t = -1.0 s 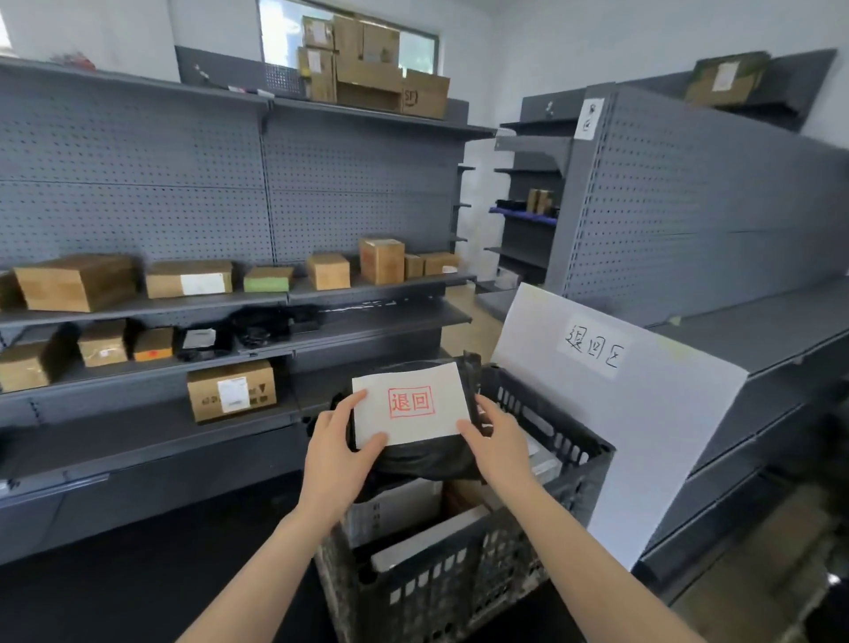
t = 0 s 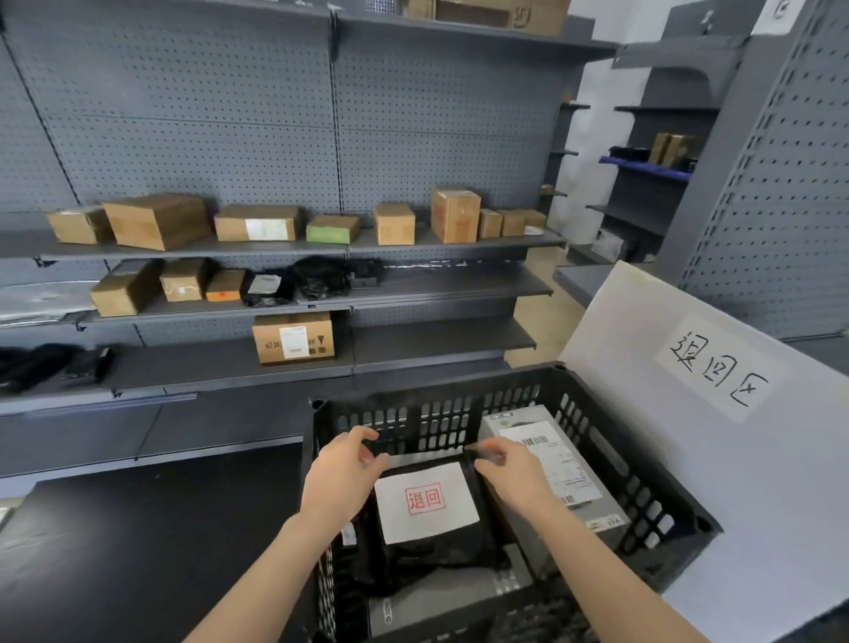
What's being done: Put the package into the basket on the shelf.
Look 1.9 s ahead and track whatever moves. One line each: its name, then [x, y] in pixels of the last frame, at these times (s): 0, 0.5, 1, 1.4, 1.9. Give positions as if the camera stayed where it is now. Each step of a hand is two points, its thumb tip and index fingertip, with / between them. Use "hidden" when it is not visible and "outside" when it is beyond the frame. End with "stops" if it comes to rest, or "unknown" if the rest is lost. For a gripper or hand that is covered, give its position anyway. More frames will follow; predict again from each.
black plastic package with red-stamped white label: [427, 517] [412, 527] [412, 527] hidden hidden
left hand: [387, 452]/[377, 431] [250, 524]/[255, 523] outside unknown
right hand: [477, 464]/[476, 448] [399, 468]/[390, 461] [18, 571]/[25, 547] outside unknown

